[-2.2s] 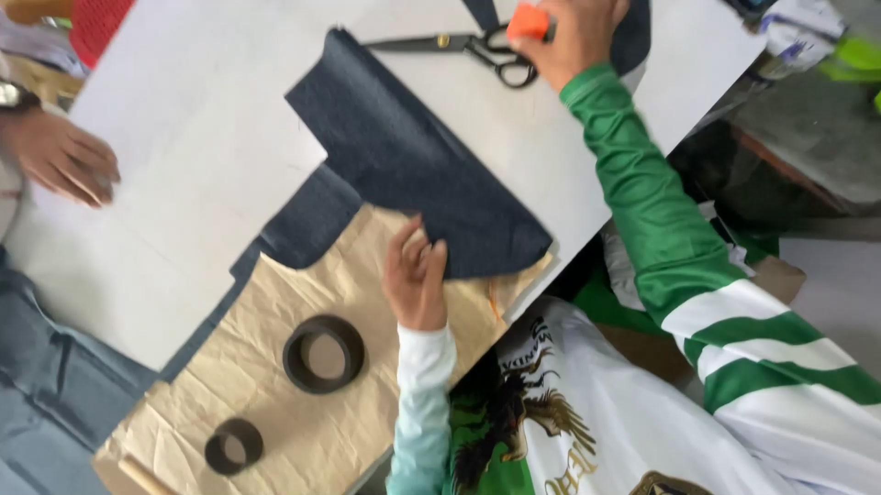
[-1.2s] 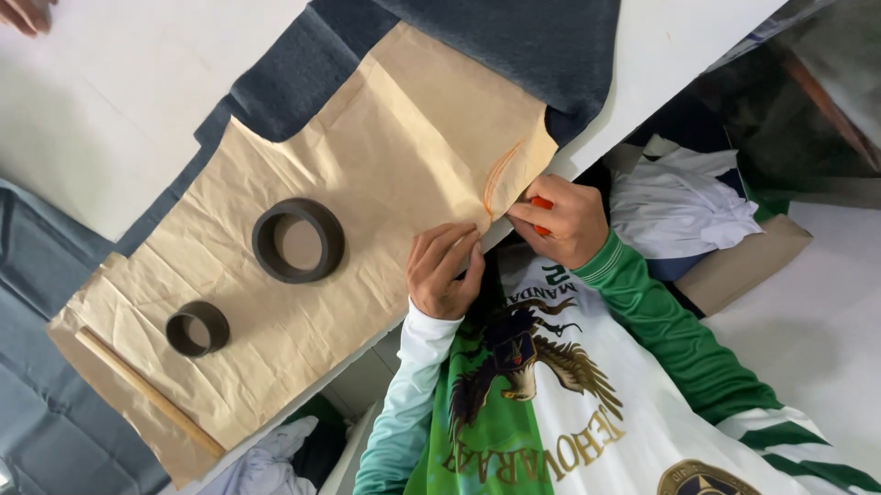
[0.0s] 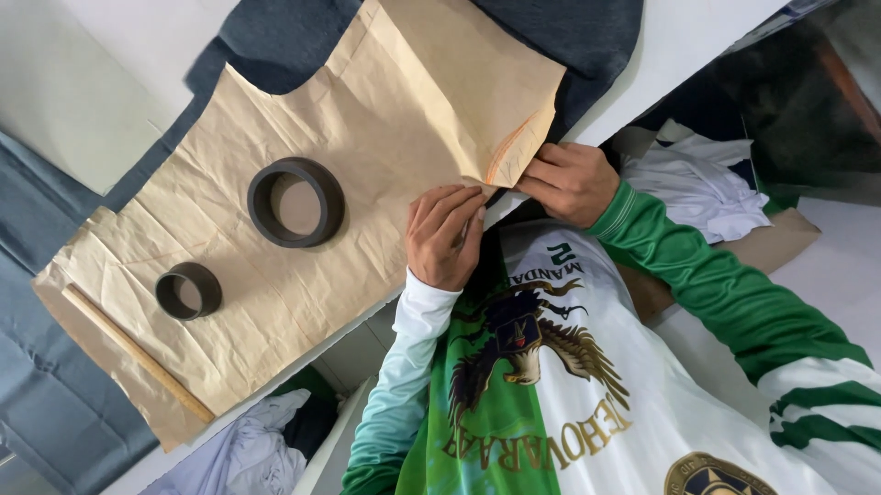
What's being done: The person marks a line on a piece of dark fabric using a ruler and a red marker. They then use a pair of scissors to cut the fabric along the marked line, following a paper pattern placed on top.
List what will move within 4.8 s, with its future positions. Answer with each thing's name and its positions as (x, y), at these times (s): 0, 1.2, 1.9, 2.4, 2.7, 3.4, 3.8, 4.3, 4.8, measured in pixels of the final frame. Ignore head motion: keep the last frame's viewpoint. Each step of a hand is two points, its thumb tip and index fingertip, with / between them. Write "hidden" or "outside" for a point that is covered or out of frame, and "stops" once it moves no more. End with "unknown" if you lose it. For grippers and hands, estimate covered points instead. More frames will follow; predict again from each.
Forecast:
orange-red tailor's chalk: hidden (556, 183) (632, 143) (638, 143) (631, 132) (636, 128) (647, 120) stops
dark denim fabric: (571, 41) (614, 69) (660, 45) (655, 43) (653, 37) (676, 39) (647, 46) (662, 47) (636, 49)
left hand: (482, 206)/(484, 198) (495, 218)/(499, 206) (495, 216)/(502, 203) (494, 208)/(505, 197) (495, 207)/(505, 197) (497, 212)/(508, 199) stops
right hand: (528, 192)/(518, 184) (521, 194)/(520, 186) (591, 131)/(589, 117) (606, 114)/(611, 124) (596, 106)/(599, 111) (603, 103)/(613, 120) (612, 96)/(621, 115) (619, 99)/(627, 119) (617, 97)/(634, 121)

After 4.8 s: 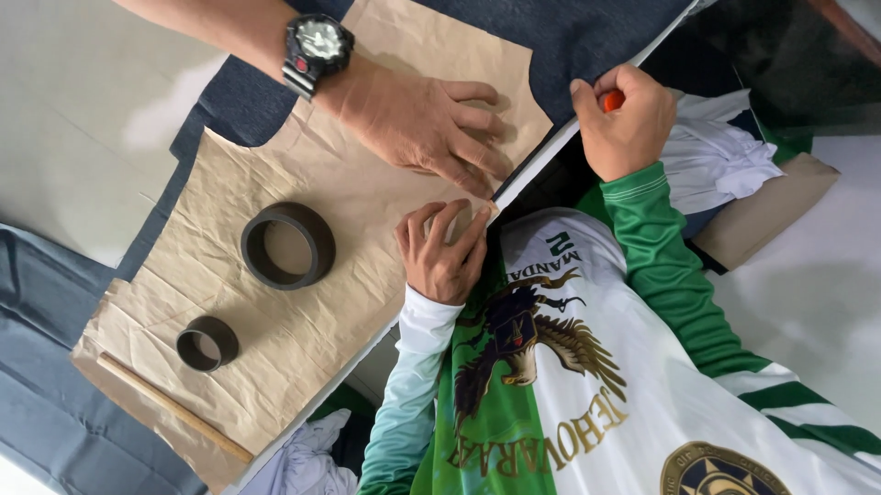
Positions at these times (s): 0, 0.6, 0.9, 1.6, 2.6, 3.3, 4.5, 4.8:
orange-red tailor's chalk: (613, 100) (605, 121) (607, 104) (594, 123) (599, 125) (578, 110) (277, 353) outside
dark denim fabric: (578, 34) (579, 48) (192, 422) stops
left hand: (479, 224)/(486, 209) (479, 221)/(482, 214) (476, 222)/(483, 209) (480, 217)/(480, 205) (498, 171)/(503, 130) (504, 185)/(497, 125) (264, 490)/(255, 482) outside/(225, 493)
right hand: (574, 83)/(596, 103) (575, 86)/(602, 117) (577, 82)/(560, 97) (527, 115)/(559, 101) (530, 113)/(564, 96) (530, 121)/(523, 115) (271, 357)/(246, 333) (167, 492)/(150, 469)

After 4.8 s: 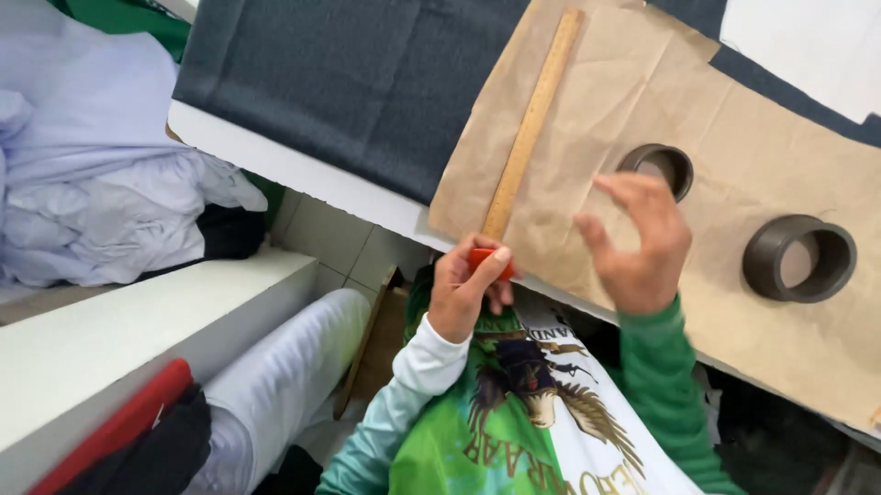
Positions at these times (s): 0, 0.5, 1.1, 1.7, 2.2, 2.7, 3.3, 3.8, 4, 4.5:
orange-red tailor's chalk: (489, 263) (316, 192) (396, 112) (396, 122) (395, 118) (395, 119) (454, 84) (513, 0) outside outside
wooden ruler: (531, 129) (528, 116) (517, 106) (497, 120) (497, 120) (497, 115) (502, 109) stops
left hand: (506, 251)/(508, 256) (345, 175)/(325, 166) (421, 115)/(411, 99) (417, 121)/(408, 112) (416, 116)/(407, 110) (417, 117)/(407, 110) (451, 89)/(462, 67) (512, 4)/outside outside outside
right hand: (572, 215)/(596, 181) (490, 174)/(520, 106) (483, 164)/(511, 101) (468, 171)/(500, 103) (470, 168)/(502, 101) (470, 164)/(500, 97) (472, 165)/(501, 99) (477, 169)/(503, 97) stops

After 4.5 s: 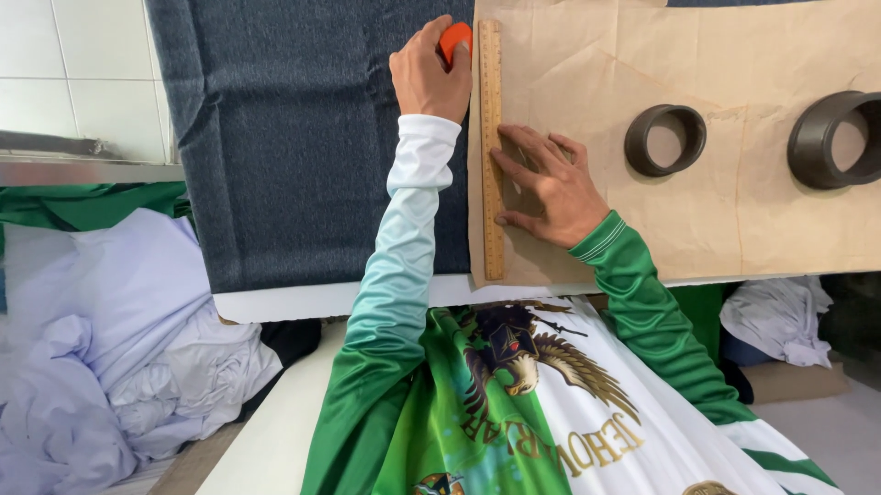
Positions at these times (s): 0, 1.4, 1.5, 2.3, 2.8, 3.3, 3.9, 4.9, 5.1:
orange-red tailor's chalk: (456, 41) (466, 264) (468, 299) (421, 104) (453, 59) (459, 35) outside outside outside
wooden ruler: (491, 150) (489, 155) (489, 150) (486, 92) (486, 91) (488, 88) (489, 90) stops
left hand: (458, 44)/(450, 21) (471, 269)/(468, 243) (477, 305)/(479, 281) (422, 108)/(422, 85) (457, 60)/(455, 39) (459, 31)/(457, 9) outside outside outside
right hand: (502, 223)/(492, 151) (499, 225)/(493, 162) (495, 222)/(490, 159) (488, 166)/(486, 91) (491, 167)/(486, 88) stops

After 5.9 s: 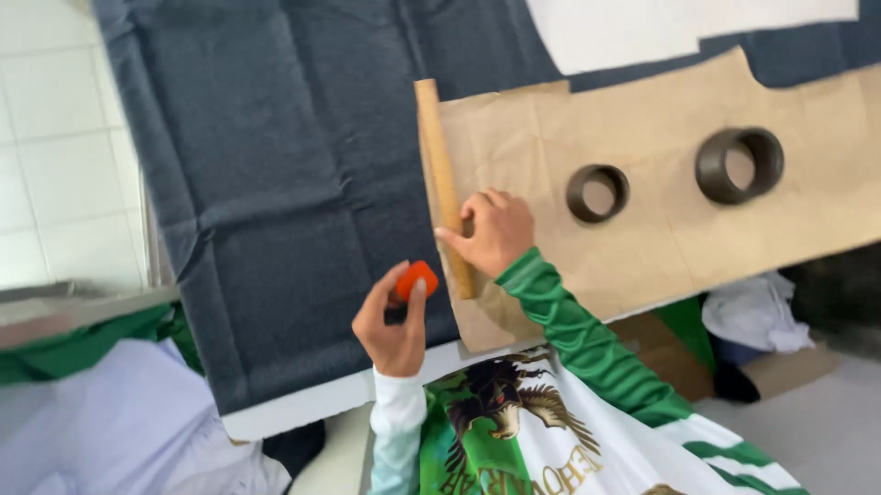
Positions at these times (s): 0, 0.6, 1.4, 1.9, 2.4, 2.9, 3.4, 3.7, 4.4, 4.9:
orange-red tailor's chalk: (416, 281) (575, 257) outside outside outside outside hidden hidden hidden hidden
wooden ruler: (446, 190) (533, 183) outside outside outside outside outside hidden hidden hidden
left hand: (421, 281)/(406, 264) (514, 279)/(497, 234) (838, 279)/(840, 267) (880, 232)/(872, 224) outside outside outside outside outside outside
right hand: (445, 235)/(469, 221) (551, 272)/(530, 272) outside outside outside outside outside outside outside outside

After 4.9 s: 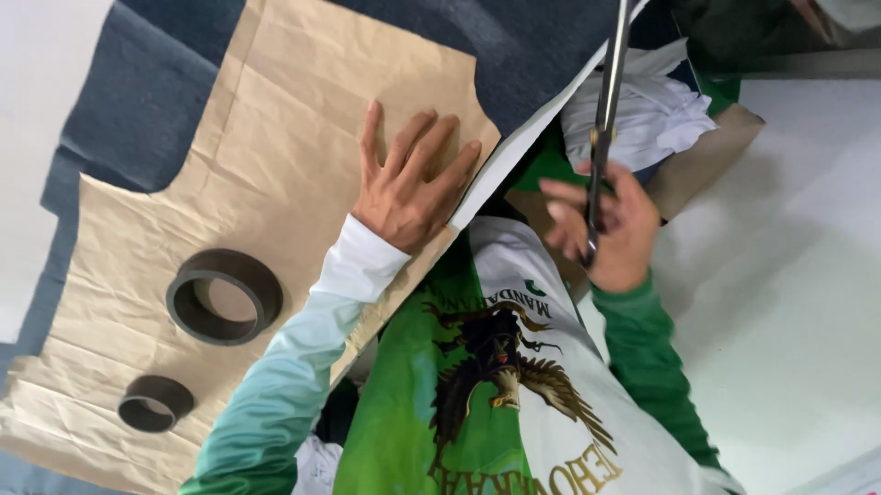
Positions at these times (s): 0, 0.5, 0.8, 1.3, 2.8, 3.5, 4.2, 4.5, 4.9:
black-handled tailor's scissors: (600, 138) (590, 65) (593, 67) (581, 74) (583, 240) (580, 247) (573, 223) (577, 223) (582, 222)
dark denim fabric: (530, 48) (523, 65) (525, 69) (518, 77) (519, 67) stops
left hand: (463, 167)/(473, 145) (466, 169)/(475, 146) (471, 170)/(478, 147) (477, 169)/(485, 151) (477, 183)/(494, 154) (481, 185)/(495, 154) (484, 182)/(498, 148) stops
right hand: (549, 206)/(578, 180) (509, 134)/(567, 113) (511, 131)/(570, 107) (510, 128)/(567, 105) (576, 317)/(602, 254) (592, 323)/(605, 265) (593, 297)/(601, 234) (598, 299)/(604, 235) (601, 300)/(608, 233)

